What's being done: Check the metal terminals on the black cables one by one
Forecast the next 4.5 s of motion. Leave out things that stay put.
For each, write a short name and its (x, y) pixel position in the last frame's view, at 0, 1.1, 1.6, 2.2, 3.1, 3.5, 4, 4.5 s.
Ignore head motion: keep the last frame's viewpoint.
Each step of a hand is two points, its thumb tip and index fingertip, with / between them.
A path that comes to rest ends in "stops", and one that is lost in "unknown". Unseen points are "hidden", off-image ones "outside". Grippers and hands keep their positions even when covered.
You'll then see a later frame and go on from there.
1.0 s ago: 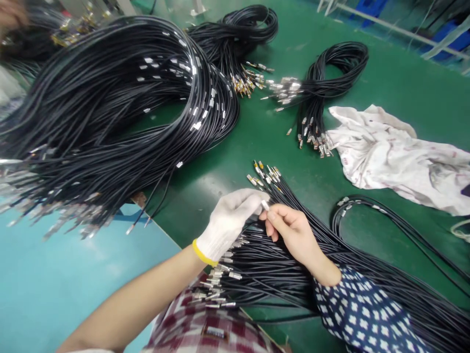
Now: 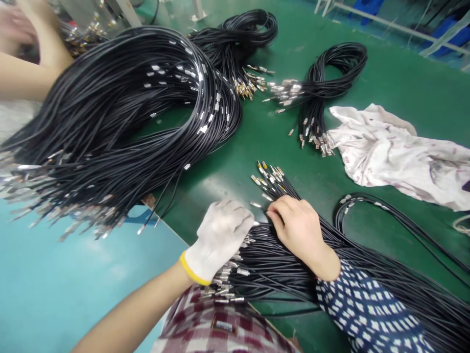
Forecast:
black cable with metal terminal: (267, 197) (267, 197) (272, 207) (271, 207) (274, 209) hidden hidden hidden
black cable with metal terminal: hidden hidden hidden hidden hidden (265, 187) (261, 195) (251, 198)
left hand: (249, 215)/(250, 222) (260, 220)/(256, 228) (263, 197)/(264, 205) (266, 199)/(265, 210) (271, 201)/(269, 213) (243, 184)/(246, 192) (247, 182)/(248, 190) (245, 192)/(245, 203)
right hand: (271, 209)/(272, 213) (279, 202)/(280, 204) (280, 207)/(278, 209) (271, 207)/(271, 220) (274, 207)/(273, 222) (265, 214)/(261, 216) (268, 200)/(269, 195) (254, 201)/(250, 208)

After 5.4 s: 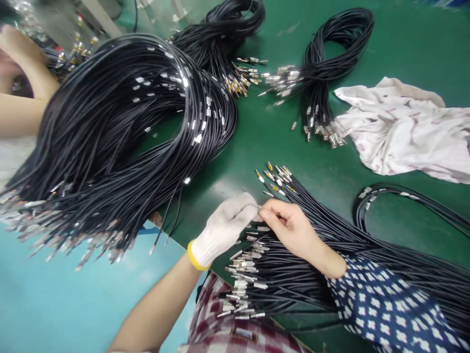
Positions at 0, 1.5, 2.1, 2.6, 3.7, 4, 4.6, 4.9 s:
black cable with metal terminal: (260, 210) (250, 229) (250, 230) (248, 229) (248, 238) hidden hidden hidden
left hand: (254, 208)/(254, 220) (257, 170)/(287, 201) (255, 172)/(289, 199) (257, 163)/(286, 195) (257, 179)/(281, 202) (234, 207)/(246, 211) (251, 217)/(255, 218) (257, 220)/(258, 227)
right hand: (260, 212)/(263, 226) (250, 226)/(258, 240) (249, 226)/(256, 240) (249, 228)/(257, 241) (252, 236)/(251, 245) (272, 264)/(257, 253) (279, 218)/(281, 222) (265, 219)/(265, 225)

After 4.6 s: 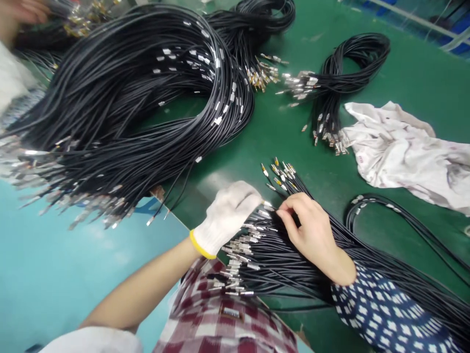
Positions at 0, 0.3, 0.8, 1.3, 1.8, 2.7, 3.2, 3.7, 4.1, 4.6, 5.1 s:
black cable with metal terminal: (270, 208) (266, 205) (262, 206) (261, 206) hidden hidden hidden hidden hidden hidden hidden
black cable with metal terminal: hidden hidden hidden hidden (266, 172) (262, 176) (249, 185) (242, 183) (242, 180) (238, 188) (236, 189)
left hand: (257, 203)/(258, 205) (262, 206)/(261, 214) (262, 198)/(253, 213) (259, 194)/(250, 210) (250, 186)/(253, 197) (255, 196)/(255, 202) (248, 184)/(246, 195) (246, 179)/(240, 192) (247, 179)/(241, 194) (251, 150)/(262, 162) (249, 138)/(277, 162)
right hand: (281, 208)/(281, 212) (269, 207)/(267, 213) (263, 207)/(266, 224) (265, 210)/(262, 217) (287, 197)/(288, 199) (276, 192)/(275, 195) (256, 189)/(254, 200) (253, 189)/(252, 202) (249, 188)/(248, 201) (247, 194)/(246, 206) (242, 194)/(244, 208)

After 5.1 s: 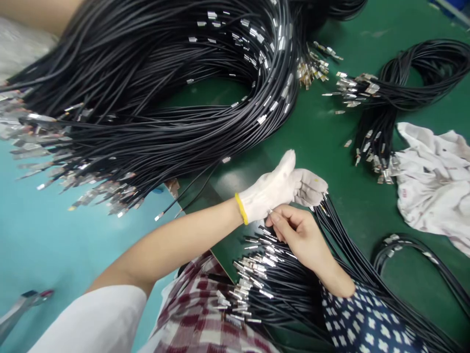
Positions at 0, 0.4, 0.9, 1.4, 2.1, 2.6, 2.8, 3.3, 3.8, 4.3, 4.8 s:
black cable with metal terminal: (271, 213) (269, 211) (277, 206) (305, 201) (339, 202) (337, 199) (336, 203) (338, 209) stops
left hand: (289, 147)/(321, 185) (292, 148)/(321, 184) (287, 147)/(319, 181) (288, 148)/(316, 177) (295, 147)/(318, 179) (326, 194)/(326, 190) (328, 197)/(324, 193) (331, 202)/(324, 201) (326, 204)/(323, 204) (328, 202)/(325, 201) (331, 202)/(327, 202)
right hand: (270, 212)/(268, 228) (270, 212)/(268, 230) (278, 210)/(271, 225) (300, 204)/(285, 213) (330, 203)/(308, 212) (325, 200)/(311, 206) (317, 204)/(305, 209) (313, 206)/(307, 229) (312, 205)/(306, 230) (316, 204)/(309, 227) (316, 204)/(304, 226)

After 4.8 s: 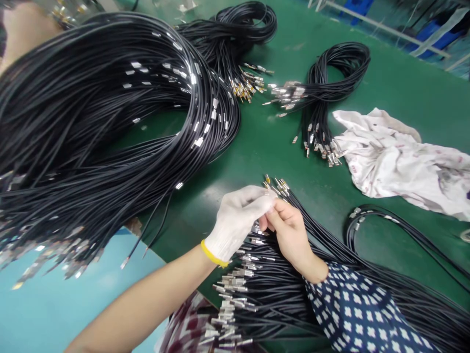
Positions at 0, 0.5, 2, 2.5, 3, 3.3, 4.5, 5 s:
black cable with metal terminal: (273, 201) (272, 197) (260, 204) (262, 205) (263, 204) (261, 206) (258, 205) hidden
left hand: (277, 198)/(277, 198) (274, 195)/(273, 197) (262, 192)/(267, 203) (263, 194)/(268, 204) (263, 194)/(269, 196) (261, 194)/(271, 197) (257, 191)/(264, 198) (261, 237)/(259, 241)
right hand: (264, 203)/(264, 227) (264, 203)/(261, 225) (262, 205)/(254, 221) (264, 206)/(256, 224) (261, 206)/(252, 219) (261, 207)/(254, 223) (257, 210)/(241, 217) (286, 217)/(291, 217)

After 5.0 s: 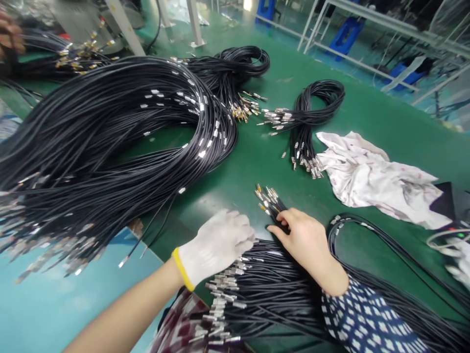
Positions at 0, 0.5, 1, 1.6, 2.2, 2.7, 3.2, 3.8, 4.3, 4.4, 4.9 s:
black cable with metal terminal: hidden (255, 228) (246, 222) (246, 221) (245, 219) (243, 217) (242, 216) (241, 219) (242, 221) (241, 220) (235, 222)
left hand: (252, 238)/(250, 243) (239, 206)/(240, 217) (237, 211)/(226, 230) (235, 208)/(231, 224) (234, 208)/(229, 225) (234, 208)/(230, 223) (234, 209)/(230, 224) (236, 209)/(228, 224) (238, 210)/(231, 223) (239, 209)/(231, 222) (238, 174)/(254, 186)
right hand: (274, 221)/(279, 222) (271, 237)/(274, 242) (257, 224)/(255, 233) (252, 228)/(255, 226) (251, 223)/(252, 223) (246, 220)/(245, 223) (244, 219)/(244, 219) (240, 218)/(240, 223) (247, 215)/(241, 231) (243, 218)/(239, 233) (237, 224)/(237, 236)

